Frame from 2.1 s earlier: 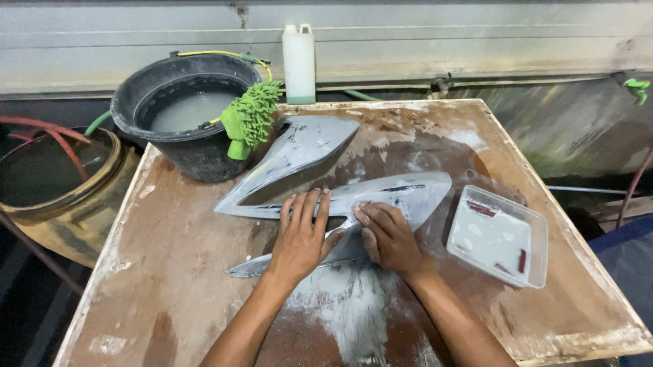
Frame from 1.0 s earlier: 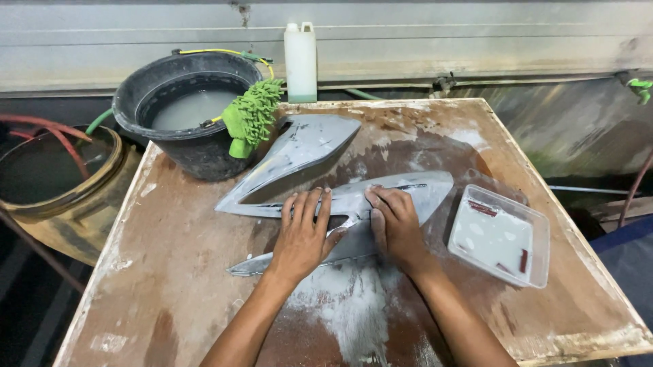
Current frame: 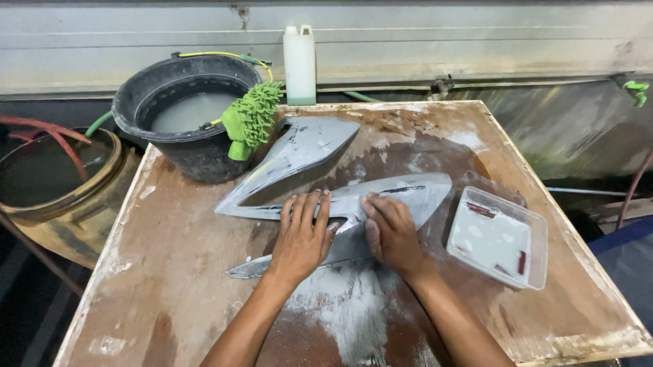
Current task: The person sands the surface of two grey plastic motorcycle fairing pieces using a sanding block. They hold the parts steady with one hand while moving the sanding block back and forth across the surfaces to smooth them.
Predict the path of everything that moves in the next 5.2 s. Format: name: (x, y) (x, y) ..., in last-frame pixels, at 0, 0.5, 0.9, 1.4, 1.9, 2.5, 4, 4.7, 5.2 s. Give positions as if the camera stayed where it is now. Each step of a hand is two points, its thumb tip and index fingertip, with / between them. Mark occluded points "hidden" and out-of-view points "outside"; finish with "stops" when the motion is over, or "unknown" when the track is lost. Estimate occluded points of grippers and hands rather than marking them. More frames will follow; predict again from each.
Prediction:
small sandpaper piece: (367, 199) (361, 203) (376, 194) (352, 212) (376, 192) (365, 202) (354, 208) (364, 207) (354, 206)
right hand: (366, 221)/(359, 199) (363, 225)/(356, 207) (377, 215)/(368, 195) (352, 234)/(346, 216) (376, 212)/(367, 192) (367, 221)/(358, 201) (357, 233)/(346, 215) (363, 233)/(355, 212) (350, 235)/(344, 212)

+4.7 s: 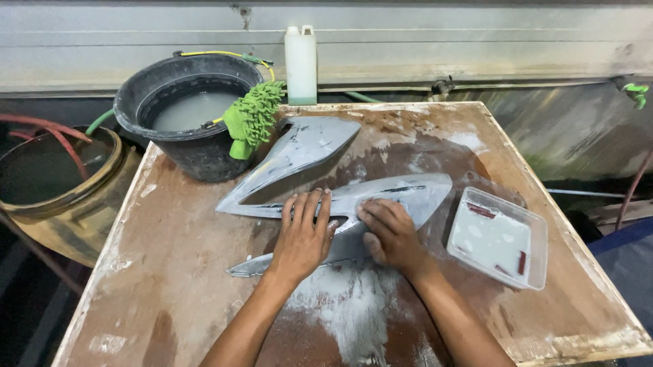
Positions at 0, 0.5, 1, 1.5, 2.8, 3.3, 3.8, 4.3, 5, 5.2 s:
small sandpaper piece: (364, 207) (354, 206) (357, 195) (378, 189) (383, 189) (380, 190) (370, 191) (352, 196) (382, 188) (350, 194)
right hand: (363, 233)/(355, 212) (350, 235)/(344, 212) (354, 226)/(349, 199) (372, 217)/(368, 188) (379, 211)/(376, 187) (368, 215)/(370, 187) (360, 221)/(360, 191) (341, 233)/(341, 199) (377, 209)/(376, 184) (341, 232)/(339, 199)

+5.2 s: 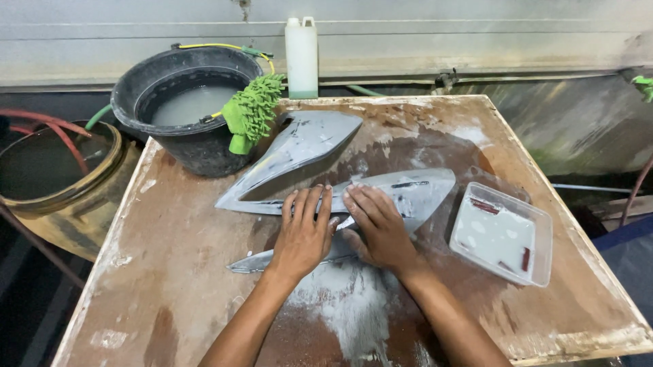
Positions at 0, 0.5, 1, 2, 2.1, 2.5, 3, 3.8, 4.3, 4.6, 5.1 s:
small sandpaper piece: (352, 192) (354, 194) (370, 194) (382, 190) (360, 197) (370, 195) (354, 198) (371, 194) (356, 199) (384, 190) (374, 191)
right hand: (342, 230)/(341, 196) (349, 228)/(343, 200) (368, 214)/(362, 194) (382, 211)/(373, 189) (360, 220)/(353, 200) (370, 218)/(362, 197) (348, 236)/(342, 203) (365, 225)/(362, 198) (352, 231)/(348, 204) (382, 215)/(375, 192) (369, 220)/(366, 194)

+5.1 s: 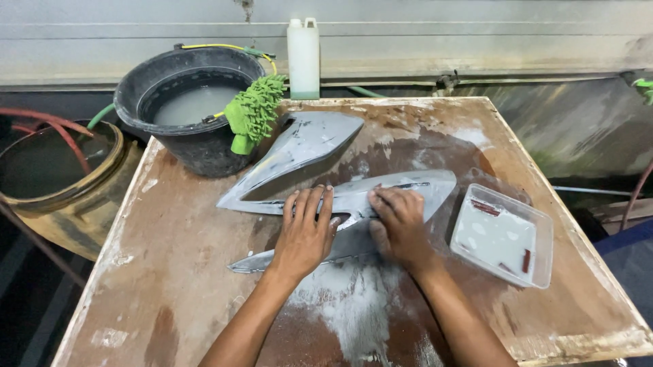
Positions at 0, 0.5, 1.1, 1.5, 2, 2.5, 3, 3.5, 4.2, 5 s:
small sandpaper piece: (374, 192) (363, 201) (364, 203) (368, 202) (393, 192) (391, 190) (377, 194) (363, 202) (389, 191) (385, 192)
right hand: (369, 220)/(366, 195) (357, 228)/(353, 203) (366, 225)/(360, 204) (367, 223)/(362, 205) (395, 210)/(386, 194) (389, 213)/(382, 187) (370, 220)/(369, 194) (359, 232)/(356, 204) (391, 211)/(382, 188) (389, 211)/(379, 193)

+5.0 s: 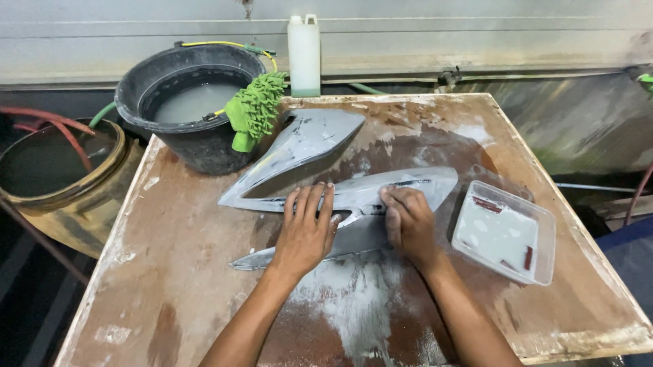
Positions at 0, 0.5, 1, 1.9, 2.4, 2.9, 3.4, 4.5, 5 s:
small sandpaper piece: (387, 191) (398, 189) (388, 191) (385, 192) (369, 200) (373, 197) (380, 194) (379, 193) (367, 198)
right hand: (390, 209)/(380, 191) (402, 205)/(392, 187) (391, 211)/(380, 191) (387, 212)/(376, 195) (372, 220)/(362, 202) (374, 216)/(365, 197) (386, 215)/(374, 197) (383, 212)/(372, 196) (368, 221)/(358, 202)

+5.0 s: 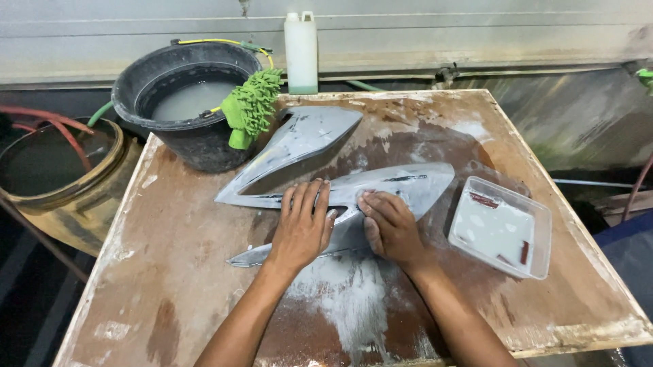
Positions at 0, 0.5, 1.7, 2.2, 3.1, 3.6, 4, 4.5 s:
small sandpaper piece: (364, 196) (365, 194) (357, 198) (361, 195) (354, 197) (374, 182) (379, 182) hidden
right hand: (365, 219)/(355, 200) (367, 214)/(358, 199) (361, 220)/(351, 202) (365, 216)/(353, 198) (356, 218)/(347, 202) (377, 202)/(367, 184) (382, 201)/(372, 184) (462, 212)/(462, 201)

